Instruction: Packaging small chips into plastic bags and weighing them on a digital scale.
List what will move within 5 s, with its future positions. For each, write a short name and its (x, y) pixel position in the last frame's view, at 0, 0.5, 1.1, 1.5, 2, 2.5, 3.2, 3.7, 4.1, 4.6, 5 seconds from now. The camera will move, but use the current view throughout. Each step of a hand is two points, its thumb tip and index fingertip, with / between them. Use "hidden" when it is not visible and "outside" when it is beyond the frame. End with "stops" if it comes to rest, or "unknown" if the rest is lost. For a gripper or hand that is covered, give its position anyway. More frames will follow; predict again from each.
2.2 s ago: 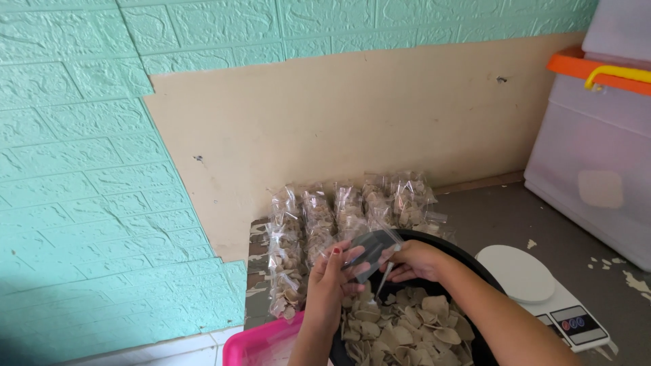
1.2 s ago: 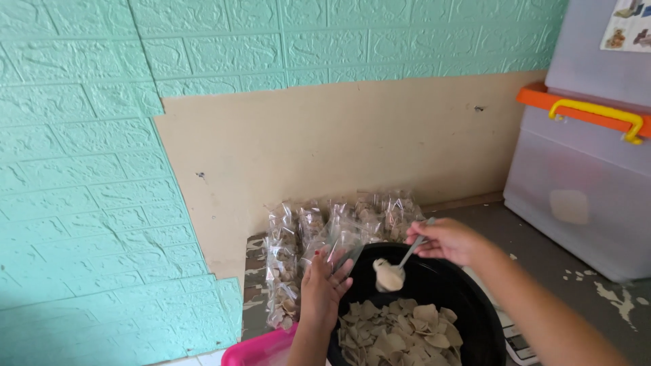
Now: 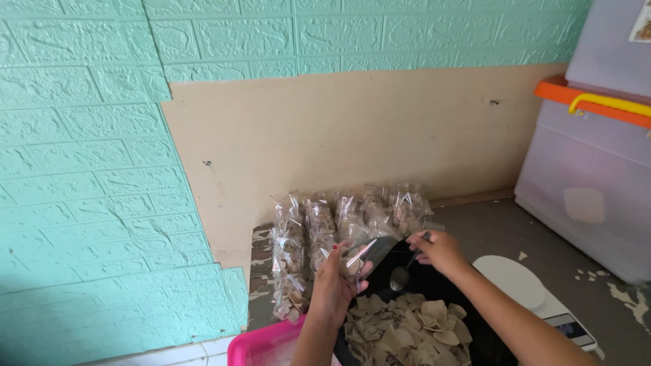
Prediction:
metal spoon: (407, 266) (387, 287) (386, 274) (389, 276) (441, 240) (405, 213) (393, 267) (386, 279) (382, 280) (383, 276) (388, 270)
small clear plastic bag: (363, 256) (361, 256) (362, 257) (360, 257) (354, 253) (364, 251) (336, 237) (344, 250) stops
left hand: (335, 248)/(351, 241) (338, 244)/(352, 238) (335, 247)/(351, 240) (335, 247)/(349, 240) (334, 248)/(346, 242) (339, 249)/(355, 241) (328, 252)/(326, 244) (342, 251)/(343, 244) (337, 247)/(337, 234) stops
right hand: (413, 236)/(409, 240) (394, 262)/(390, 267) (399, 250)/(393, 258) (401, 250)/(395, 258) (462, 219)/(454, 224) (422, 183)/(415, 186) (395, 238)/(390, 242) (388, 256)/(384, 265) (388, 255)/(383, 264) (391, 250)/(385, 261) (403, 241)/(395, 251)

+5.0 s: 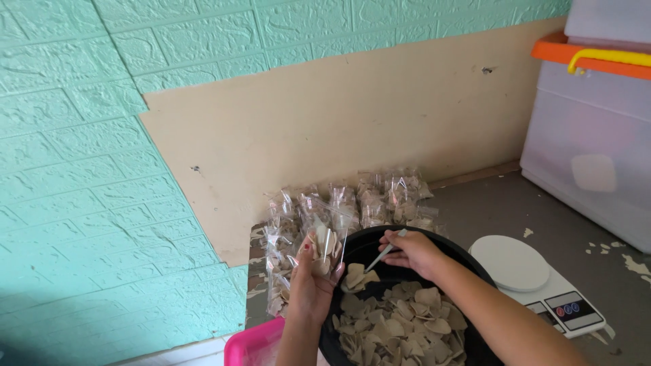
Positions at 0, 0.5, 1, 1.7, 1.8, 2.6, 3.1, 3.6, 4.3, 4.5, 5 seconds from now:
metal spoon: (374, 262) (405, 185) (375, 178) (376, 278) (371, 282) (369, 280) (373, 283) (366, 274) (370, 200) (340, 213) (383, 243)
small clear plastic bag: (324, 247) (330, 245) (326, 246) (321, 252) (322, 253) (326, 251) (327, 254) (319, 254) (329, 248) (325, 250) (311, 254)
left hand: (311, 246)/(318, 232) (312, 245)/(321, 233) (302, 246)/(317, 233) (310, 249)/(311, 233) (312, 249)/(313, 234) (315, 249)/(317, 236) (314, 251)/(315, 237) (307, 250)/(309, 235) (315, 252)/(326, 243) (311, 253)/(324, 241) (307, 254)/(319, 245)
right hand: (387, 232)/(381, 242) (417, 155)/(411, 166) (399, 139)/(393, 147) (374, 251)/(371, 260) (369, 258)/(367, 266) (371, 254)/(368, 266) (372, 259)/(369, 269) (376, 244)/(371, 255) (387, 167)/(382, 175) (351, 179)/(347, 186) (392, 210)/(388, 219)

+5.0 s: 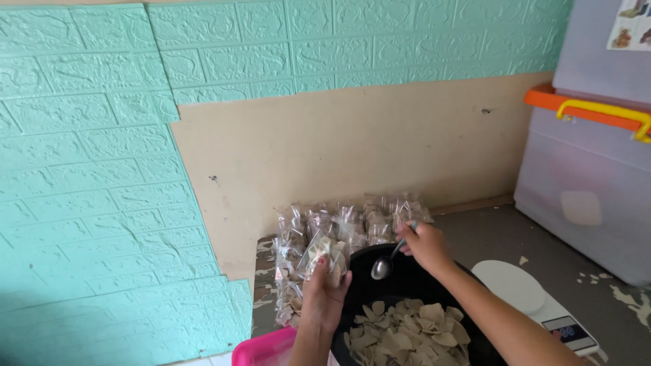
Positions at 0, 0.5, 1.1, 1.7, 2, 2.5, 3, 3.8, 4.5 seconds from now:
metal spoon: (392, 255) (388, 279) (391, 282) (380, 264) (407, 211) (395, 196) hidden hidden outside
small clear plastic bag: (325, 259) (324, 258) (326, 259) (326, 254) (335, 252) (336, 261) (440, 282) (554, 264) (521, 284)
left hand: (323, 258)/(333, 252) (320, 262)/(326, 252) (323, 260)/(329, 254) (317, 258)/(321, 242) (305, 252)/(324, 239) (305, 261)/(326, 245) (409, 273)/(435, 261) (408, 299)/(402, 284) (385, 311)/(387, 305)
right hand: (402, 224)/(397, 232) (397, 244)/(391, 250) (396, 251)/(392, 259) (405, 238)/(398, 245) (435, 179)/(427, 190) (424, 153)/(413, 163) (467, 275)/(466, 268) (565, 245)/(569, 255) (550, 280)/(550, 293)

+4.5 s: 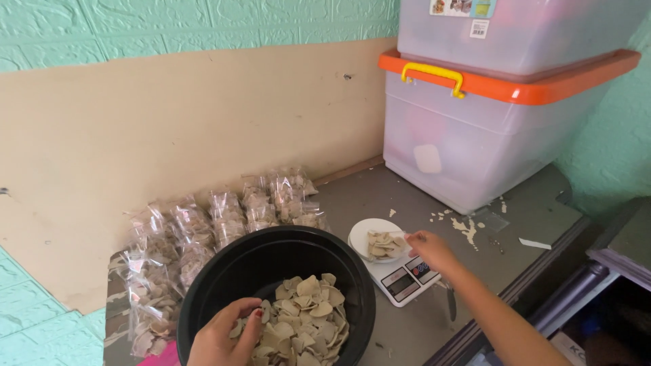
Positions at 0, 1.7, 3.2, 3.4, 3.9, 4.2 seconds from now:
small clear plastic bag: (387, 245) (383, 237) (291, 184) stops
right hand: (407, 235)/(410, 246) (392, 232)/(396, 236) (315, 168)/(312, 161) (313, 168)/(307, 161) (255, 238)/(241, 230) (245, 246)/(233, 238)

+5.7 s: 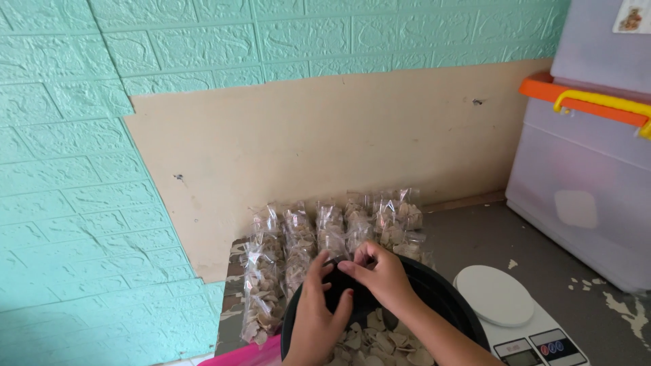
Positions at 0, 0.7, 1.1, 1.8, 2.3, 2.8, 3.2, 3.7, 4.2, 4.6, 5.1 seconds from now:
metal spoon: hidden (402, 306) (415, 254) (413, 259) (407, 264) (396, 276) (371, 284) (353, 263) (352, 251) (348, 273) (354, 268)
small clear plastic bag: (341, 277) (348, 281) (358, 291) (367, 299) (367, 299) (364, 294) (351, 289) (333, 286) (331, 279) (338, 285) (338, 283)
left hand: (348, 292)/(324, 253) (336, 288)/(336, 284) (347, 303)/(349, 309) (355, 314)/(355, 322) (357, 316)/(355, 323) (353, 309)/(353, 313) (326, 287)/(324, 282) (305, 279)/(319, 277) (308, 277)/(316, 274) (308, 279)/(323, 273) (305, 280)/(322, 273)
right hand: (342, 265)/(360, 270) (369, 247)/(366, 258) (503, 230)/(452, 235) (504, 229)/(460, 234) (486, 223)/(444, 235) (454, 219)/(422, 236) (411, 221)/(383, 254) (385, 239)/(378, 245) (390, 238)/(379, 236) (373, 253)/(362, 254) (384, 245)/(376, 247)

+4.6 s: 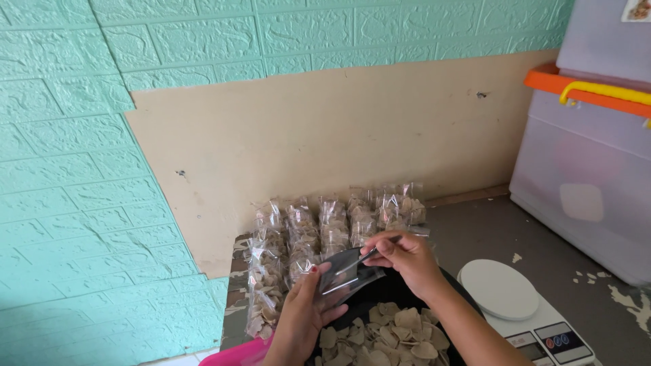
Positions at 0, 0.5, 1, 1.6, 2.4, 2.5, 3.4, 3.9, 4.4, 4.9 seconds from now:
metal spoon: (354, 264) (360, 260) (397, 264) (368, 304) (358, 312) (359, 305) (368, 298) (419, 232) (347, 235) (395, 277)
small clear plastic bag: (344, 277) (344, 274) (329, 274) (343, 275) (344, 274) (346, 273) (336, 272) (335, 273) (327, 275) (321, 276)
left hand: (314, 271)/(329, 265) (311, 272)/(328, 265) (300, 272)/(314, 263) (311, 274)/(325, 266) (311, 274)/(325, 265) (311, 273)/(324, 265) (306, 269)/(320, 262) (306, 270)/(321, 262) (304, 270)/(322, 260) (299, 272)/(317, 264)
right hand: (379, 245)/(368, 245) (391, 236)/(382, 238) (414, 221)/(406, 226) (366, 278)/(365, 289) (357, 286)/(354, 294) (363, 273)/(359, 283) (376, 262)/(372, 273) (437, 202)/(429, 210) (358, 194)/(354, 202) (401, 241)/(396, 244)

